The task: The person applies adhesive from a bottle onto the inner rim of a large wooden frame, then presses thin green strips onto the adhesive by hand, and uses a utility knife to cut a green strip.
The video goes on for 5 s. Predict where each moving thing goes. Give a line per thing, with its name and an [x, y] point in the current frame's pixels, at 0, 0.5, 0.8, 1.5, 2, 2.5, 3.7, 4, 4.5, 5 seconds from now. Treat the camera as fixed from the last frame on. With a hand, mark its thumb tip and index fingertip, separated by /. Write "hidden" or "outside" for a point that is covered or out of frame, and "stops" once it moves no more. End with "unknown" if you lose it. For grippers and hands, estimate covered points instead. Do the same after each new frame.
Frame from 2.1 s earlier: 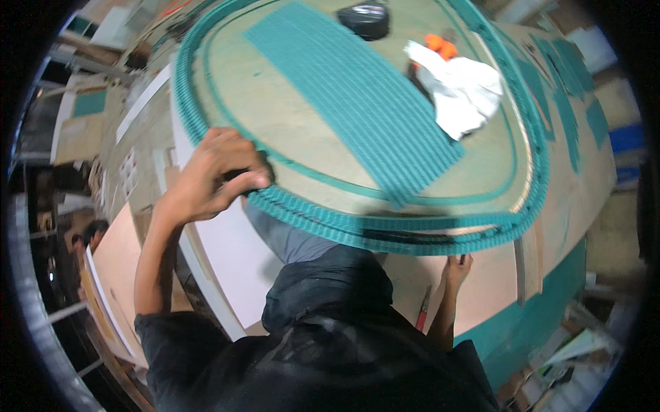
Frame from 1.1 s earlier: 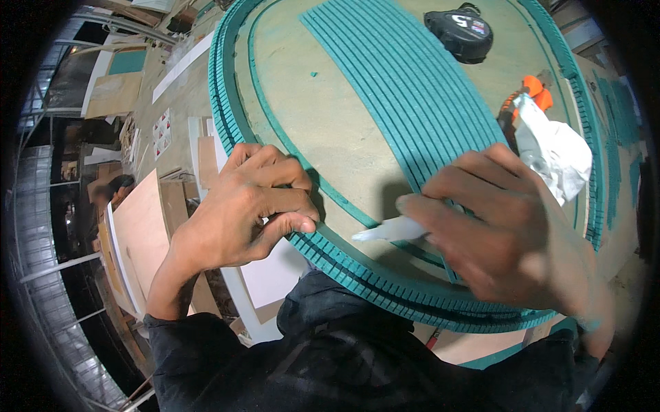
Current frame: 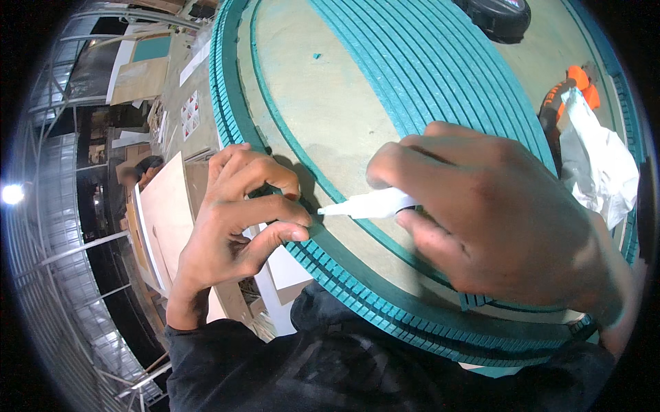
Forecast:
small white glue bottle: [379, 204] [363, 223] [347, 214] [341, 208] [408, 234] [515, 295] [595, 327] [580, 312] [540, 322] [498, 336]
left hand: [306, 243]/[295, 223] [315, 237]/[302, 185] [314, 241]/[287, 157] [313, 238]/[289, 157] [315, 242]/[297, 195] [317, 237]/[294, 178] [334, 252]/[340, 220] [351, 289]/[354, 259] [374, 293]/[372, 267] [382, 304]/[408, 293]
right hand: [411, 221]/[384, 184] [410, 235]/[389, 213] [396, 218]/[368, 196] [393, 218]/[367, 194] [439, 257]/[421, 225] [512, 313]/[516, 282] [585, 333]/[608, 306] [570, 325]/[595, 293] [527, 330]/[551, 304] [482, 347]/[508, 315]

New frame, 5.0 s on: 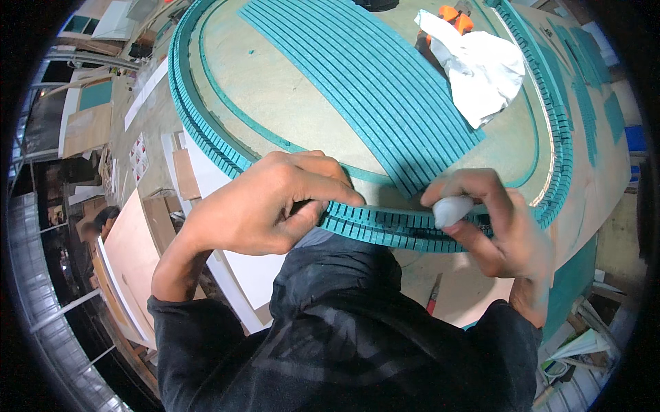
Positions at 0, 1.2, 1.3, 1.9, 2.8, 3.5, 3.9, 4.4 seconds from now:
small white glue bottle: [452, 210] [436, 202] [436, 197] [471, 170] [463, 158] [561, 186] [543, 219] [522, 216]
left hand: [332, 216]/[353, 202] [362, 220]/[366, 205] [360, 220]/[364, 205] [348, 271]/[346, 185] [332, 235]/[350, 200] [427, 257]/[441, 221] [427, 254]/[450, 220] [397, 250]/[414, 214]
right hand: [443, 227]/[449, 187] [427, 212]/[437, 177] [426, 209]/[436, 173] [459, 192]/[469, 159] [453, 175]/[464, 142] [552, 197]/[553, 176] [533, 229]/[538, 207] [516, 229]/[519, 204]

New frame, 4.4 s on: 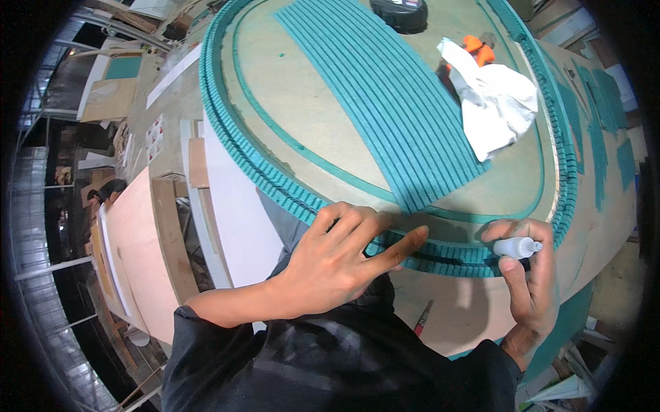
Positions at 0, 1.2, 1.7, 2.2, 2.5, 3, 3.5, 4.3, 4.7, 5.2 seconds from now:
small white glue bottle: [516, 247] [351, 191] [349, 193] [446, 196] [437, 229] [407, 239] [406, 237] [430, 234] [404, 229] [426, 230]
left hand: [390, 266]/[411, 233] [308, 210]/[310, 201] [313, 213]/[306, 200] [330, 228]/[328, 207] [353, 225]/[346, 213] [342, 232]/[362, 219] [325, 225]/[360, 217] [323, 246]/[343, 236] [323, 244]/[350, 233] [343, 239]/[350, 229]
right hand: [509, 259]/[515, 235] [386, 192]/[381, 176] [383, 191]/[383, 181] [448, 217]/[457, 190] [437, 248]/[444, 219] [412, 263]/[416, 223] [410, 258]/[418, 226] [447, 253]/[448, 226] [431, 253]/[431, 231] [449, 246]/[453, 231]

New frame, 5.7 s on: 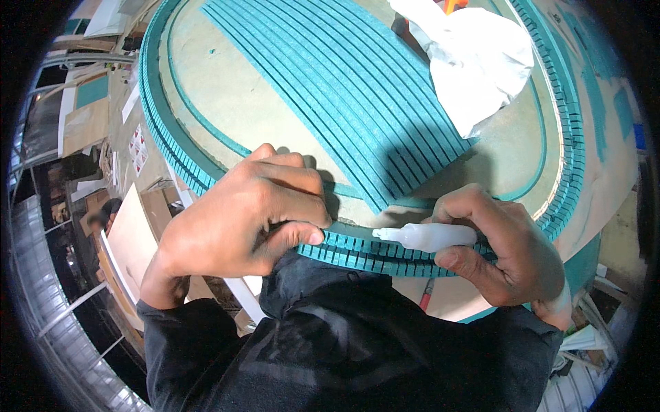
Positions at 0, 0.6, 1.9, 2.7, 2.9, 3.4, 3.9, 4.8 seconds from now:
small white glue bottle: [433, 237] [441, 230] [469, 230] [470, 234] [469, 218] [441, 220] [452, 215] [513, 234]
left hand: [317, 249]/[320, 225] [363, 249]/[376, 234] [339, 245]/[379, 235] [366, 255]/[368, 239] [371, 262]/[373, 238] [367, 260]/[374, 239] [368, 257]/[373, 239] [413, 255]/[415, 239]
right hand: [439, 262]/[441, 222] [444, 253]/[450, 220] [476, 253]/[476, 219] [486, 248]/[481, 227] [485, 237]/[482, 214] [466, 234]/[463, 215] [471, 227]/[469, 209] [522, 249]/[521, 220]

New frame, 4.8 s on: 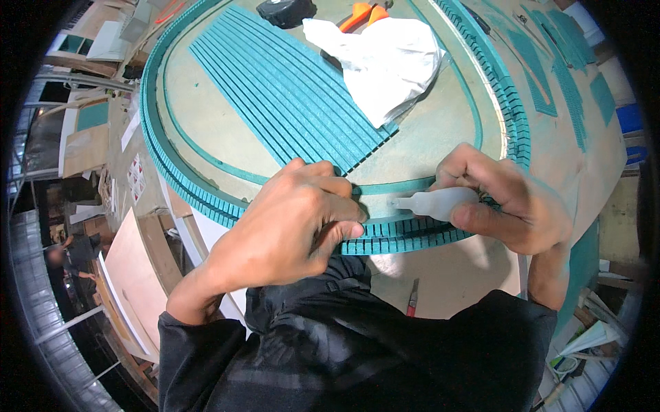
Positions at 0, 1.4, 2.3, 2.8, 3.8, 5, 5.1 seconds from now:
small white glue bottle: [441, 203] [441, 155] [548, 84] [539, 84] [488, 150] [437, 185] [432, 189]
left hand: [353, 238]/[354, 225] [353, 248]/[339, 236] [345, 249]/[370, 228] [437, 242]/[442, 220] [421, 247]/[431, 220] [428, 245]/[408, 214] [428, 242]/[408, 212]
right hand: [453, 215]/[450, 190] [453, 165]/[451, 153] [567, 100]/[525, 56] [564, 97]/[529, 74] [505, 162]/[501, 136] [453, 181]/[435, 161] [451, 182]/[431, 164]

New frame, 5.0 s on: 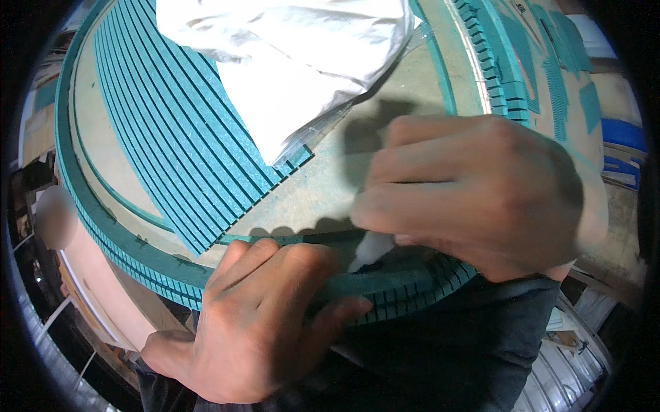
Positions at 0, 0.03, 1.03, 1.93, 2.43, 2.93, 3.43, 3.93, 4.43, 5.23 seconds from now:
small white glue bottle: [373, 248] [366, 250] [441, 205] [501, 176] [504, 159] [111, 220] [105, 191] [109, 185] [105, 191] [306, 256]
left hand: [354, 310]/[327, 281] [354, 308]/[326, 280] [351, 300]/[351, 280] [372, 290]/[366, 273] [34, 256]/[43, 233] [83, 213]/[91, 208] [162, 231]/[162, 231] [195, 234]/[195, 234] [210, 227]/[212, 228] [129, 179]/[136, 174]
right hand: [403, 237]/[377, 213] [399, 237]/[370, 214] [457, 213]/[450, 182] [540, 207]/[512, 161] [535, 184]/[514, 128] [103, 254]/[124, 199] [102, 203]/[112, 186] [106, 195]/[114, 179] [103, 211]/[111, 178] [257, 336]/[329, 156]

